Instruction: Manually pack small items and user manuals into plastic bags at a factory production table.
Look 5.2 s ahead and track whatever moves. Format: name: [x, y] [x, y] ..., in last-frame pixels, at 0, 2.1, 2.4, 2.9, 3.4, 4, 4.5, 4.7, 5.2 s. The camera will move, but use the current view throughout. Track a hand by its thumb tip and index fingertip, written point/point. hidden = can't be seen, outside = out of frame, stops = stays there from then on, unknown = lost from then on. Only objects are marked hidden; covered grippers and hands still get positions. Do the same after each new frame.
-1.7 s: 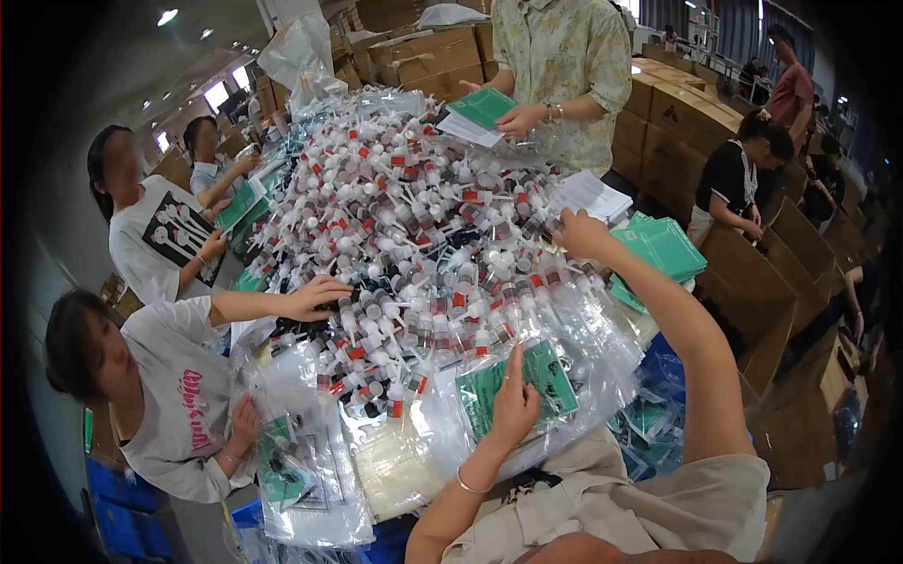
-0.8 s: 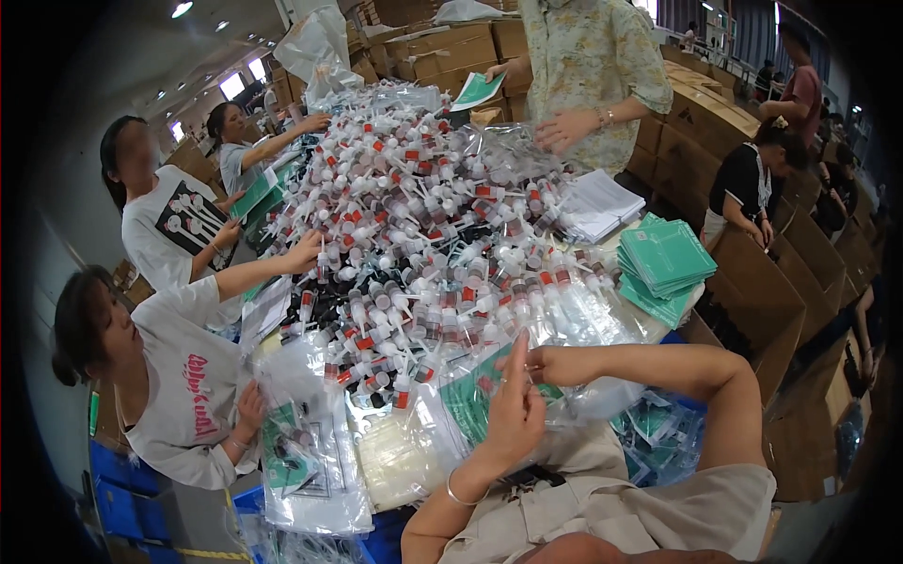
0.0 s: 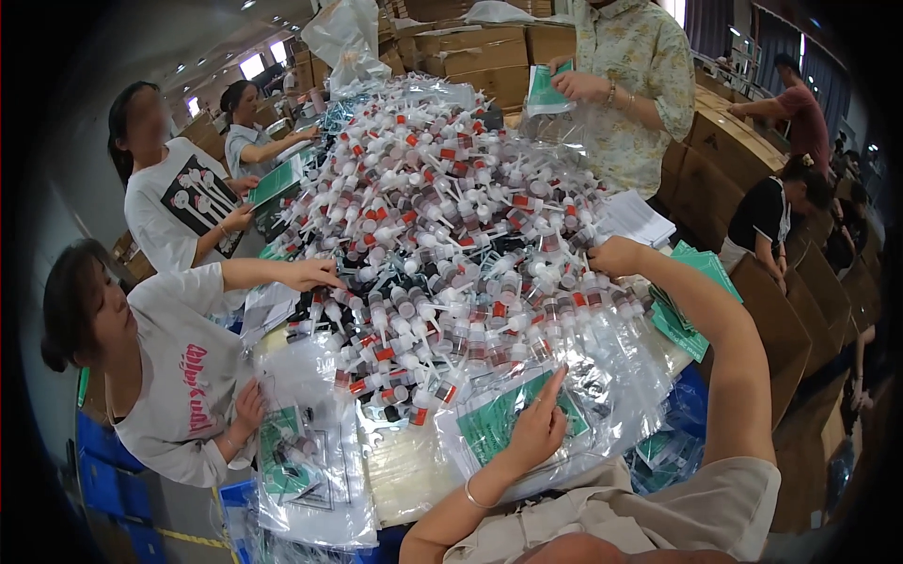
metal hex key: hidden hidden [490, 268] [491, 246] [572, 372] [526, 388] hidden hidden hidden
right hand: [606, 270]/[601, 265] [491, 261]/[490, 255] [491, 255]/[490, 251] [490, 229]/[493, 226] [592, 365]/[596, 371] [552, 401]/[536, 396] [500, 342]/[499, 337] [426, 303]/[422, 298] [390, 279]/[391, 278]

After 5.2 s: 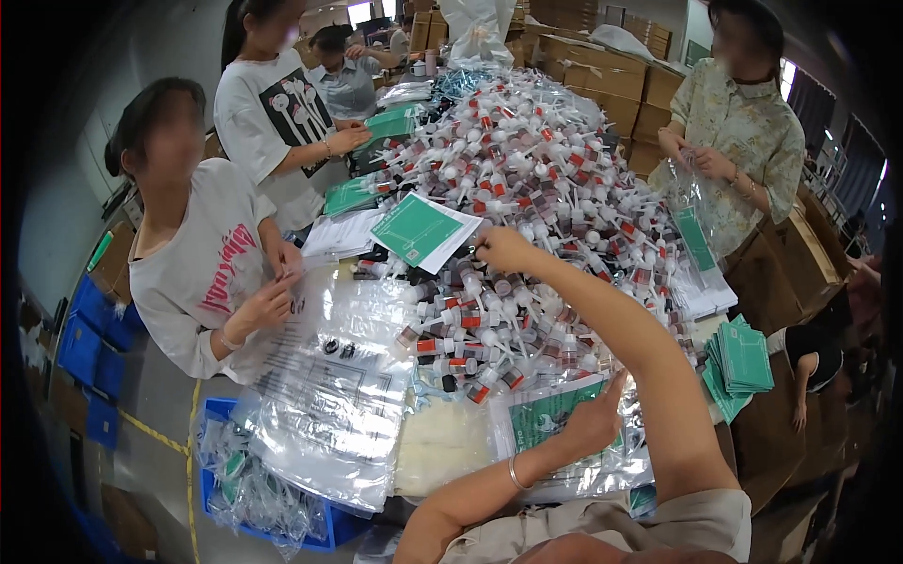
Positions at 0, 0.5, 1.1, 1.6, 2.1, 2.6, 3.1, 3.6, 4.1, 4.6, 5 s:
bunch of small black parts: [478, 245] [491, 254] [576, 221] hidden hidden hidden [611, 249] [651, 283] [601, 270] [557, 259] [629, 304]
right hand: [483, 253]/[482, 253] [500, 265]/[503, 261] [572, 202]/[564, 210] [509, 255]/[500, 251] [485, 257]/[488, 256] [496, 250]/[490, 238] [606, 221]/[597, 215] [643, 255]/[638, 264] [573, 272]/[574, 270] [565, 267]/[574, 265] [621, 277]/[616, 294]

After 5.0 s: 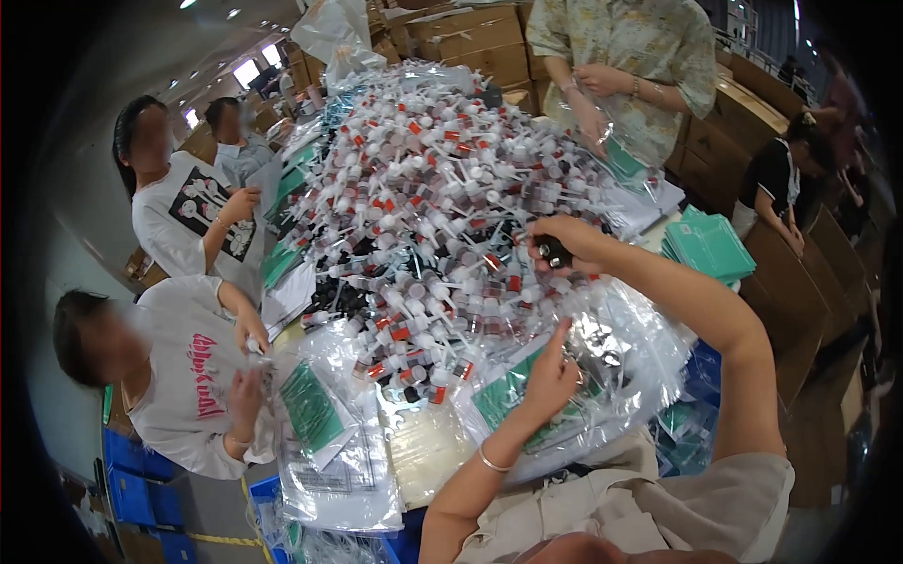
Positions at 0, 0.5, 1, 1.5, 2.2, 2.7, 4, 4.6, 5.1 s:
clear plastic bag with green manual: [529, 392] [546, 414] [536, 404] [578, 469] [787, 422] [694, 418] hidden hidden hidden
bunch of small black parts: [550, 251] [569, 344] hidden hidden hidden hidden hidden hidden hidden
left hand: [571, 365]/[562, 321] [555, 356]/[556, 298] [491, 358]/[484, 285] [561, 400]/[611, 297] [772, 544]/[801, 519] outside [620, 510]/[647, 486] [613, 384]/[594, 371] [636, 382]/[615, 365]
right hand: [529, 229]/[533, 247] [560, 368]/[560, 374] [606, 384]/[578, 365] [607, 402]/[611, 405] [806, 391]/[807, 389] [714, 448]/[712, 443] [585, 446]/[566, 429] [633, 433]/[623, 431] [654, 359]/[649, 351]

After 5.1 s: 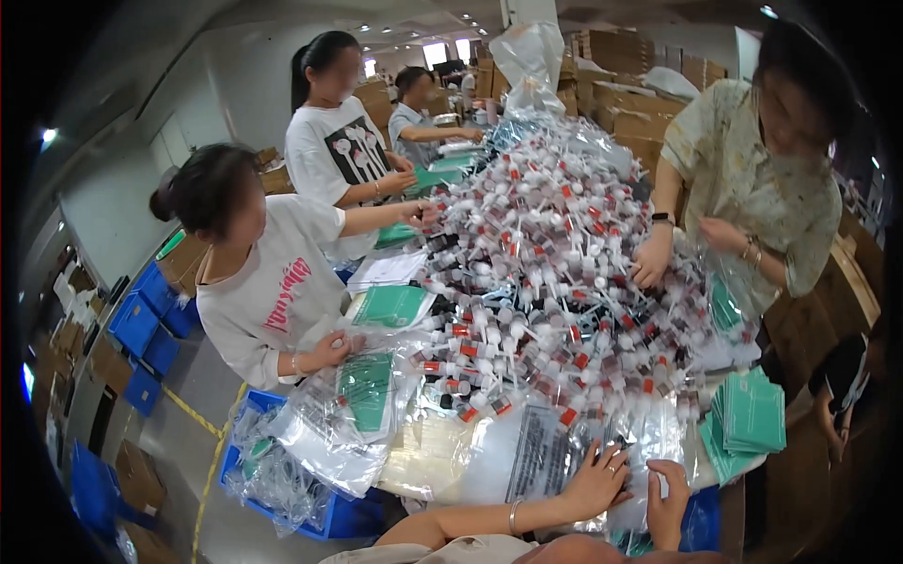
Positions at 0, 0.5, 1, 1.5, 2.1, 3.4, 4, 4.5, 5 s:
left hand: [629, 491]/[620, 468] [631, 482]/[624, 468] [627, 480]/[626, 472] [632, 483]/[630, 472] [629, 482]/[617, 457] [613, 456]/[610, 453] [574, 450]/[602, 428] [551, 449]/[589, 418] [577, 475]/[614, 450]
right hand: [655, 478]/[654, 469] [655, 476]/[665, 457] [658, 476]/[669, 453] [654, 477]/[674, 448] [615, 467]/[615, 471] [644, 462]/[644, 480] [643, 485]/[651, 488] [626, 495]/[628, 481] [728, 409]/[744, 396]

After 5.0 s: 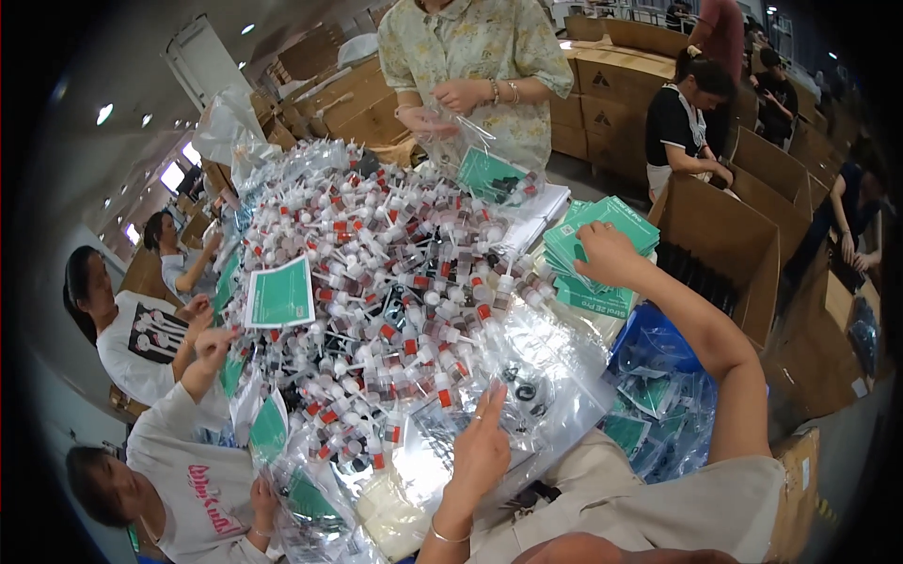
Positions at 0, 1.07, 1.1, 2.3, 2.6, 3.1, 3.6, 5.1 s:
clear plastic bag with warning print: [497, 416] [497, 411] [496, 412] [481, 427] stops
green user manual: [615, 233] [608, 239] [605, 239] [530, 409] [529, 409] [530, 409] [531, 411] [498, 381]
white instruction sheet: [533, 216] [533, 216] [533, 216] [520, 209] [519, 208] [519, 209] [519, 206] [541, 328]
left hand: [497, 434]/[502, 392] [496, 432]/[502, 396] [495, 430]/[500, 396] [503, 397]/[514, 396] [504, 400]/[515, 400] [505, 401]/[516, 402] [506, 401]/[518, 402] [477, 374]/[494, 363]
right hand: [580, 264]/[585, 242] [587, 256]/[586, 244] [588, 258]/[588, 246] [553, 217]/[532, 212] [554, 220]/[527, 215] [553, 218]/[533, 214] [550, 217]/[538, 214] [563, 306]/[535, 281]

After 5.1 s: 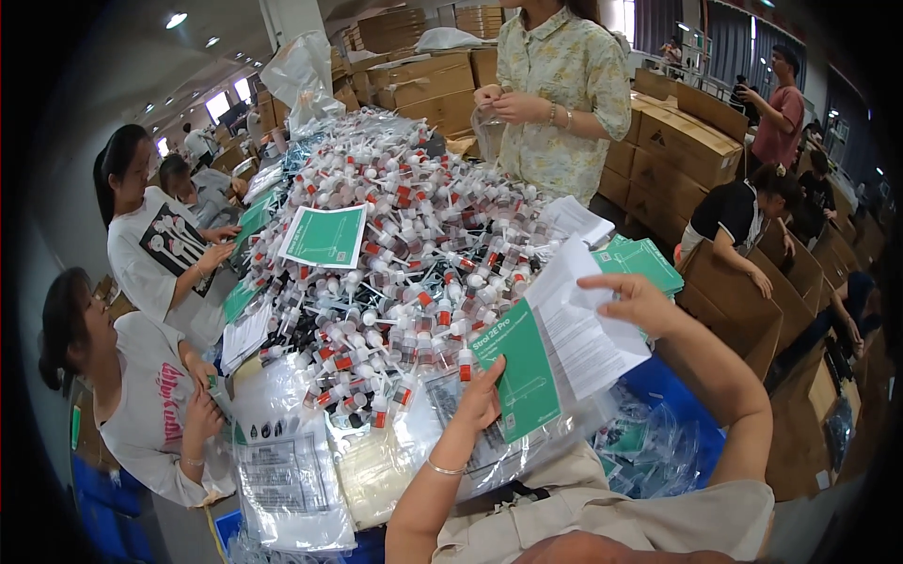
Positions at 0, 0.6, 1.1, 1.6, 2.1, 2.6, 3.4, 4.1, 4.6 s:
clear plastic bag with warning print: [487, 416] [487, 416] [498, 419] [511, 416] [518, 423] [526, 418] [525, 427] [512, 417] [499, 408]
green user manual: [516, 371] [548, 377] [605, 375] [632, 385] [555, 416] [530, 416] [533, 425] [507, 413] [490, 405]
white instruction sheet: [586, 321] [563, 362] [595, 361] [622, 375] [542, 411] [512, 411] [516, 419] [496, 407] hidden
small metal wrench: hidden hidden hidden hidden [399, 424] [399, 424] [398, 394] [548, 410] hidden
left hand: [500, 359]/[516, 354] [521, 363]/[527, 357] [544, 387]/[538, 376] [560, 426]/[571, 379] [572, 424]/[578, 370] [562, 414]/[557, 363] [553, 413]/[550, 402] [525, 407]/[519, 354] [500, 395]/[488, 347]
right hand: [599, 313]/[581, 285] [595, 365]/[583, 329] [635, 376]/[634, 365] [660, 365]/[651, 358] [578, 388]/[569, 377] [587, 384]/[581, 380] [418, 416]/[406, 412] [518, 405]/[512, 405] [537, 345]/[531, 358]

